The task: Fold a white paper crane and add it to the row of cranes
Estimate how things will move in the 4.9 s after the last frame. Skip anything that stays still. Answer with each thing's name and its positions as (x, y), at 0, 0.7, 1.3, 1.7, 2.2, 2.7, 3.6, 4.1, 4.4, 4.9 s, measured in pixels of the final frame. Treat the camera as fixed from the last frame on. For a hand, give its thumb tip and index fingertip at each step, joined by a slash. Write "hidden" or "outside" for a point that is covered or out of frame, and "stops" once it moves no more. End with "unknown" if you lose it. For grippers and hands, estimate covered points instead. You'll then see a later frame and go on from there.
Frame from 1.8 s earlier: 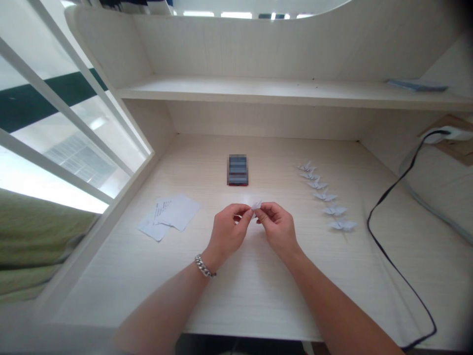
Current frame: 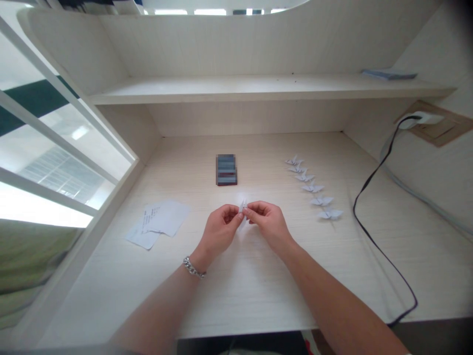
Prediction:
left hand: (244, 215)/(243, 217) (247, 218)/(246, 219) (249, 219)/(247, 221) (248, 219)/(247, 221) (248, 219)/(247, 221) (249, 219)/(246, 221) (250, 220)/(248, 224) (249, 218)/(249, 223) (249, 220)/(248, 225) (249, 220)/(250, 222)
right hand: (244, 210)/(243, 210) (247, 207)/(246, 209) (250, 206)/(250, 208) (245, 213)/(250, 207) (246, 211)/(251, 205) (248, 208)/(253, 203) (248, 212)/(251, 205) (248, 210)/(250, 207) (249, 209)/(251, 206) (249, 212)/(248, 218)

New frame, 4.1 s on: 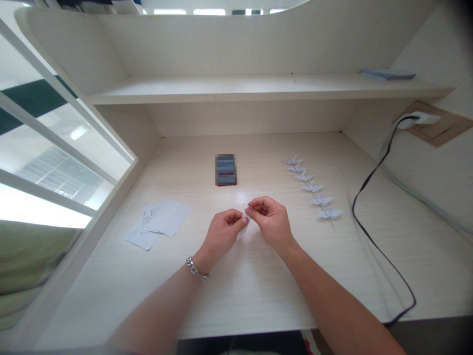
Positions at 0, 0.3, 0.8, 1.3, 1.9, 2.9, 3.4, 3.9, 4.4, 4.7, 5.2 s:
partly folded white paper crane: (246, 216) (246, 216) (246, 214) (245, 212) (247, 212) (244, 208) (243, 209) (244, 215) (244, 212) (236, 209) (238, 210)
left hand: (248, 218)/(249, 223) (248, 220)/(248, 225) (248, 220)/(250, 222) (247, 217)/(249, 223) (246, 222)/(246, 228) (244, 214)/(244, 219) (243, 215)/(243, 215) (246, 216)/(246, 221) (246, 218)/(246, 221) (236, 211)/(234, 205) (241, 217)/(236, 202)
right hand: (248, 210)/(250, 207) (248, 209)/(251, 205) (248, 212)/(248, 218) (247, 212)/(249, 219) (251, 207)/(251, 213) (244, 210)/(243, 214) (243, 211)/(244, 216) (246, 210)/(245, 211) (249, 205)/(248, 207) (241, 215)/(242, 209) (241, 215)/(241, 215)

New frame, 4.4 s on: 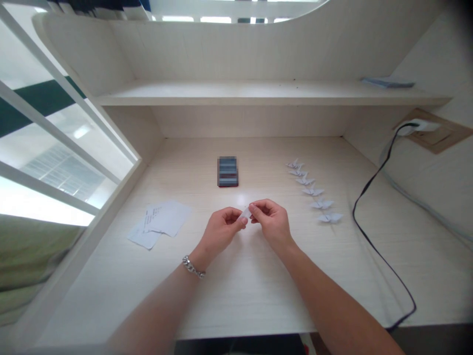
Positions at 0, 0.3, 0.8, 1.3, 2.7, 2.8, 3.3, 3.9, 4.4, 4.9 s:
left hand: (249, 219)/(248, 222) (239, 212)/(236, 206) (244, 218)/(239, 203) (244, 215)/(239, 210) (245, 219)/(244, 216) (246, 220)/(244, 216) (242, 222)/(245, 220) (244, 219)/(242, 214) (244, 219)/(239, 213) (243, 219)/(236, 212)
right hand: (252, 207)/(251, 209) (244, 216)/(245, 210) (243, 215)/(244, 216) (246, 213)/(248, 208) (247, 219)/(248, 214) (247, 220)/(247, 214) (249, 221)/(246, 217) (246, 221)/(250, 216) stops

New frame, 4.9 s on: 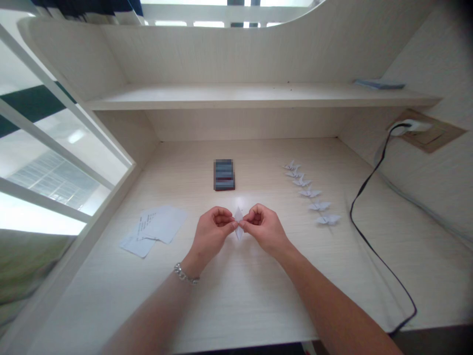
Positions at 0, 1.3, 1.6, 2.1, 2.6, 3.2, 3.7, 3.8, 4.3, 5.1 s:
partly folded white paper crane: (239, 221) (240, 216) (239, 216) (239, 216) (235, 211) (238, 216) (240, 220) stops
left hand: (239, 224)/(232, 218) (239, 223)/(234, 213) (240, 222)/(233, 213) (238, 220)/(229, 213) (237, 218)/(230, 213) (239, 221)/(237, 217) (241, 226)/(239, 223) (240, 226)/(240, 222) (239, 225)/(240, 223) (239, 223)/(235, 219)
right hand: (240, 223)/(250, 221) (242, 220)/(249, 216) (243, 219)/(250, 218) (244, 218)/(247, 214) (242, 218)/(237, 215) (240, 222)/(241, 219) stops

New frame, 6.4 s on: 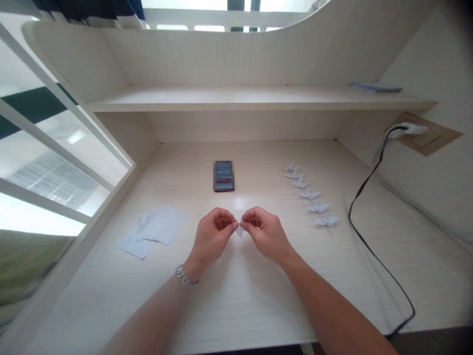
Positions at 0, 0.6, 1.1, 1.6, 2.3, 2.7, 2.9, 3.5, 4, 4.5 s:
partly folded white paper crane: (239, 227) (240, 224) (239, 218) (240, 220) (240, 218) (240, 214) (241, 216) (233, 212) stops
left hand: (238, 224)/(233, 221) (239, 223)/(234, 220) (239, 223)/(240, 224) (239, 223)/(241, 226) (239, 222)/(242, 223) (231, 215)/(236, 215) (236, 220)/(238, 222) (236, 217)/(235, 215) (236, 219)/(235, 215) (237, 218)/(236, 211)
right hand: (244, 224)/(243, 221) (243, 221)/(245, 221) (242, 221)/(243, 213) (243, 217)/(243, 218) (245, 217)/(244, 217) (248, 212)/(247, 213) (246, 214)/(245, 215) (241, 219)/(237, 214) stops

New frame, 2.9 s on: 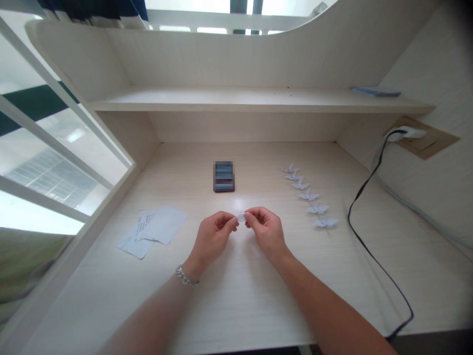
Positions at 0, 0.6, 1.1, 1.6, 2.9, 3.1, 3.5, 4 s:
left hand: (237, 221)/(238, 222) (237, 218)/(236, 216) (236, 220)/(236, 215) (237, 219)/(236, 211) (237, 221)/(237, 215) stops
right hand: (247, 214)/(246, 216) (241, 219)/(238, 215) (241, 220)/(237, 215) (243, 218)/(238, 214) (243, 219)/(239, 216) (244, 220)/(239, 217) (243, 221)/(239, 219) (241, 222)/(237, 220)

